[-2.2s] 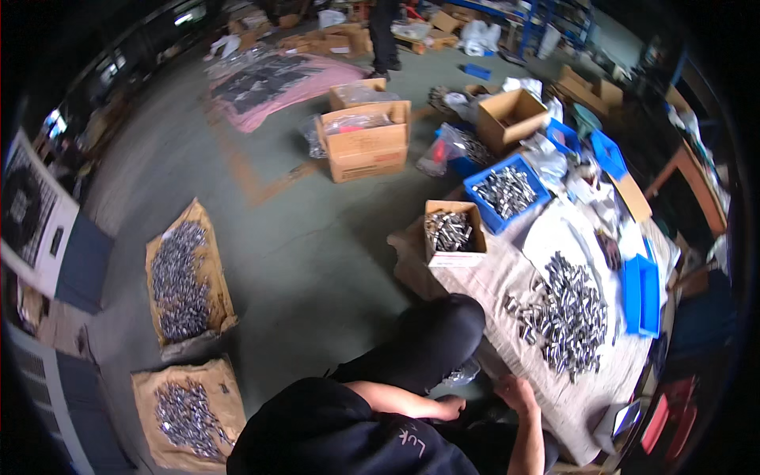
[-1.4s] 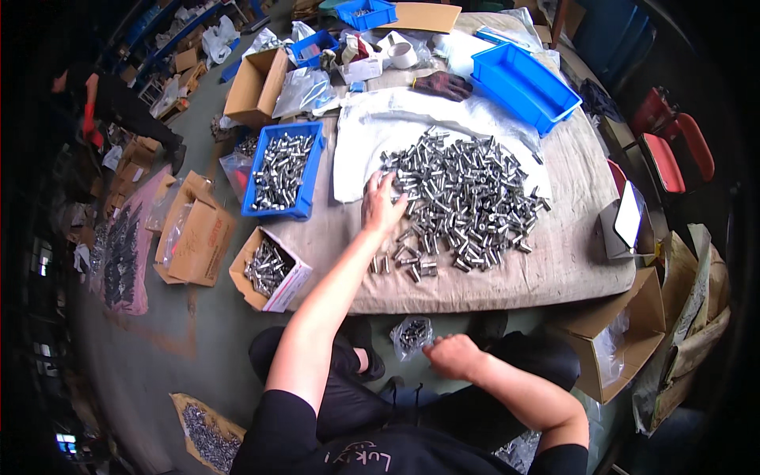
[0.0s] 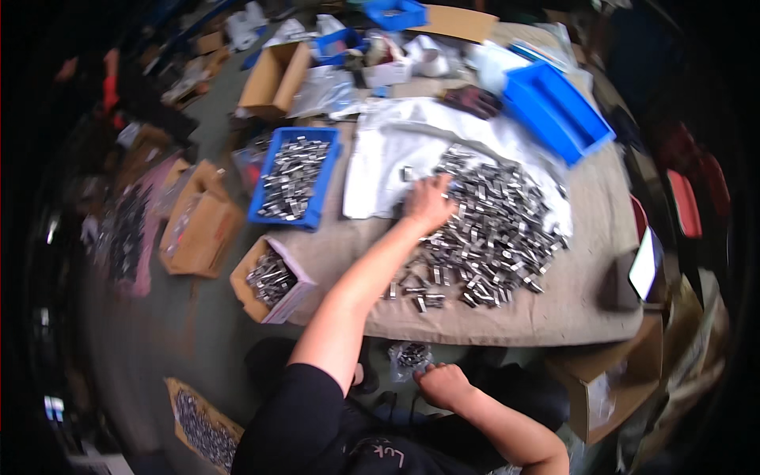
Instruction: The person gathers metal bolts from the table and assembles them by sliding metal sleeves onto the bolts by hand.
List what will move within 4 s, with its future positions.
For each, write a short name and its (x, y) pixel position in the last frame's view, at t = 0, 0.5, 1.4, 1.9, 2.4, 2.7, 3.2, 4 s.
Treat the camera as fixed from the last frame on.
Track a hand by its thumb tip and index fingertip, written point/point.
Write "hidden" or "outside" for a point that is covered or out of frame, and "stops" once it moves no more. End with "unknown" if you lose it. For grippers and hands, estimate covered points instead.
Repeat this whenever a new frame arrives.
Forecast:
handful of shiny metal bolts: (445, 190) (455, 184) (451, 189) (452, 197) (440, 201) (418, 218) (424, 269) (409, 301)
left hand: (455, 203)/(449, 181) (465, 209)/(457, 180) (437, 170)/(450, 175) (433, 180)/(447, 185) (419, 184)/(436, 187) (404, 201)/(417, 209) (396, 248)/(414, 257) (385, 284)/(402, 286)
right hand: (426, 386)/(426, 380) (435, 393)/(433, 382) (432, 394)/(432, 379) (433, 386)/(435, 369) (439, 381)/(439, 361) (438, 365)/(439, 349) (441, 288)/(428, 292) (421, 327)/(418, 311)

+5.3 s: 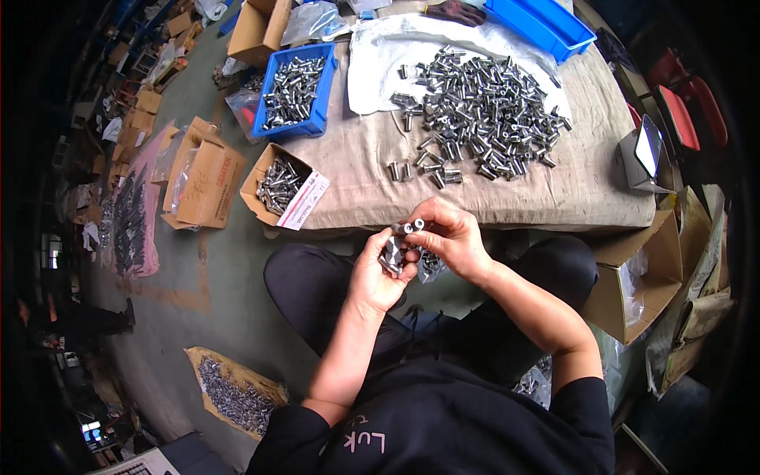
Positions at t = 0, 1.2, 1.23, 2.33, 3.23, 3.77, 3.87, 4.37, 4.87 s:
handful of shiny metal bolts: (395, 251) (402, 271) (402, 273) (399, 268) (403, 271) (410, 260) (410, 259) (406, 259) (405, 263)
left hand: (385, 228)/(402, 229) (397, 255)/(408, 266) (396, 255)/(406, 267) (377, 245)/(393, 260) (383, 250)/(403, 246) (393, 243)/(406, 244) (394, 243)/(407, 245) (389, 243)/(408, 244) (396, 247)/(408, 248)
right hand: (410, 238)/(410, 228) (403, 238)/(405, 243) (406, 235)/(407, 242) (407, 231)/(414, 250) (413, 255)/(411, 253) (415, 252)/(415, 253) (416, 251)/(416, 251) (410, 247)/(409, 248) (412, 237)/(412, 237)

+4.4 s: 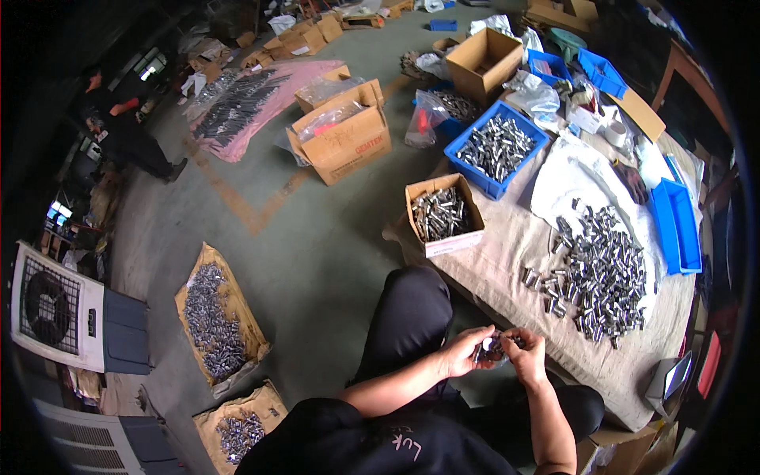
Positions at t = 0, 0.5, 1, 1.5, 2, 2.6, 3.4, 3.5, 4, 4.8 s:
handful of shiny metal bolts: (493, 347) (490, 349) (494, 352) (503, 349) (510, 351) (504, 364) (495, 352) (497, 354) (524, 352) (503, 346)
left hand: (489, 326)/(500, 336) (494, 334)/(500, 340) (494, 337)/(502, 339) (498, 353)/(496, 358) (503, 339)/(502, 345) (512, 357)/(500, 364) (484, 329)/(489, 336) (486, 330)/(490, 335) (329, 194)/(343, 194) (504, 340)/(499, 339)
right hand: (506, 341)/(503, 341) (512, 335)/(510, 335) (501, 344)/(502, 338) (511, 333)/(507, 341) (519, 325)/(514, 337) (507, 337)/(497, 348) (522, 335)/(518, 334) (522, 336)/(520, 336) (528, 334)/(524, 323) (510, 339)/(510, 333)

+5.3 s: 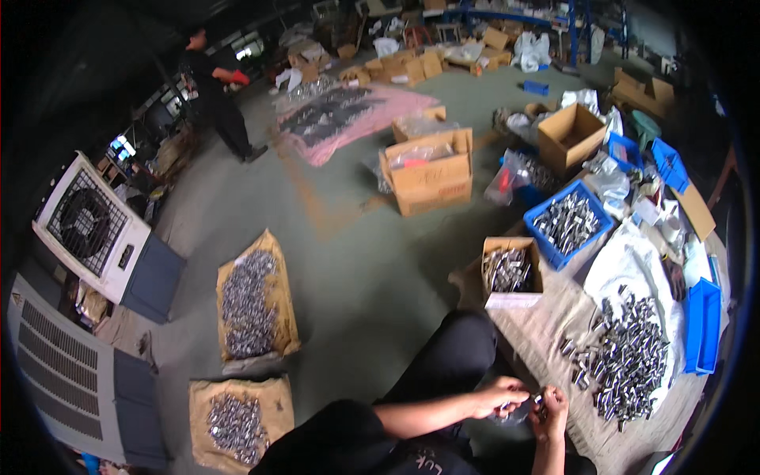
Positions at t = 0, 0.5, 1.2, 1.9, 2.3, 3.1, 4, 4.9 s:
handful of shiny metal bolts: (533, 403) (525, 401) (526, 388) (528, 394) (532, 394) (531, 397) (536, 390) (511, 403)
left hand: (526, 395)/(529, 396) (518, 383)/(525, 382) (527, 381)/(527, 373) (524, 380)/(528, 374) (523, 382)/(526, 376) (528, 383)/(531, 379) (523, 363)/(540, 374) (511, 375)/(518, 387)
right hand: (548, 388)/(545, 390) (543, 387)/(543, 390) (525, 391)/(529, 388) (525, 394)/(531, 387) (526, 391)/(529, 388) (533, 387)/(531, 384) (532, 388)/(541, 383) (506, 398)/(518, 394)

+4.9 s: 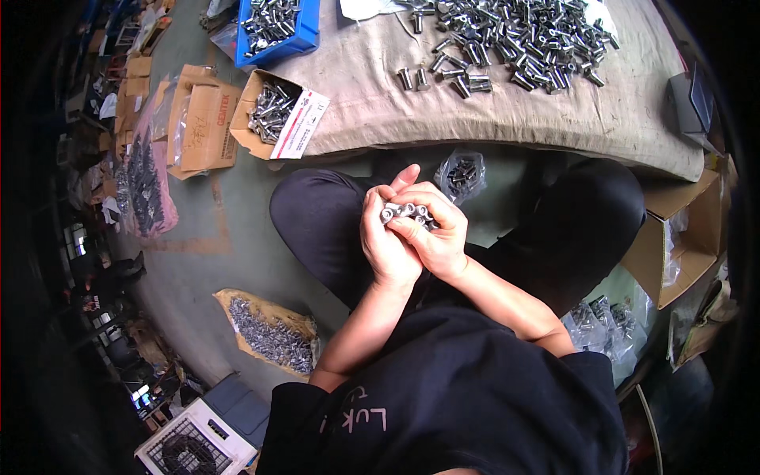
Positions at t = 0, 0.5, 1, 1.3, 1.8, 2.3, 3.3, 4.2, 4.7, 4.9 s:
handful of shiny metal bolts: (407, 215) (406, 226) (407, 225) (404, 226) (397, 216) (402, 219) (392, 213) (388, 241) (398, 248) (398, 245)
flat-headed steel sleeve bolt: hidden hidden hidden hidden hidden hidden (388, 194) (428, 197) stops
left hand: (370, 193)/(394, 191) (374, 204)/(405, 175) (373, 209)/(404, 200) (364, 207)/(396, 197) (354, 204)/(384, 191) (362, 215)/(390, 196) (367, 188)/(387, 183) (376, 205)/(393, 210) (396, 215)/(404, 218) (402, 216)/(404, 214)
right hand: (392, 221)/(398, 202) (392, 237)/(397, 204) (393, 238)/(412, 177) (388, 245)/(422, 165) (385, 250)/(382, 185) (387, 251)/(386, 189) (397, 237)/(398, 199) (438, 190)/(424, 184) (445, 186)/(429, 194) (446, 186)/(431, 196)

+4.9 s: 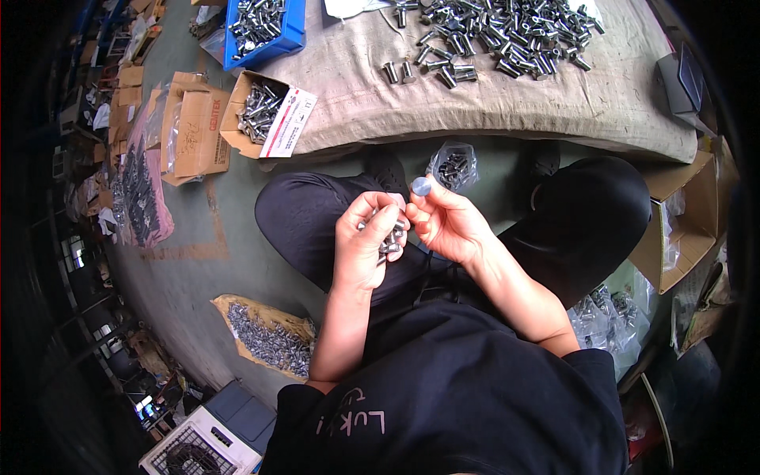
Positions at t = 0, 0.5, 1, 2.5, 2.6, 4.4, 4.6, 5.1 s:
handful of shiny metal bolts: (388, 236) (388, 225) (385, 225) (399, 224) (400, 224) (406, 225) (405, 235) (396, 235)
flat-headed steel sleeve bolt: (422, 186) (414, 198) (410, 196) (464, 165) (462, 165) hidden hidden hidden
flat-headed steel sleeve bolt: hidden hidden hidden hidden hidden (407, 221) (405, 217) (419, 206)
left hand: (390, 206)/(393, 205) (407, 209)/(401, 196) (399, 208)/(397, 189) (379, 190)/(406, 198) (381, 190)/(410, 199) (386, 196)/(408, 194) (379, 197)/(412, 200) (404, 211)/(407, 199)
right hand: (434, 176)/(420, 185) (431, 184)/(422, 186) (420, 203)/(416, 181) (464, 168)/(468, 163) (463, 168)/(467, 162) (414, 223)/(414, 214) (413, 222)/(415, 213) (428, 215)/(429, 193)

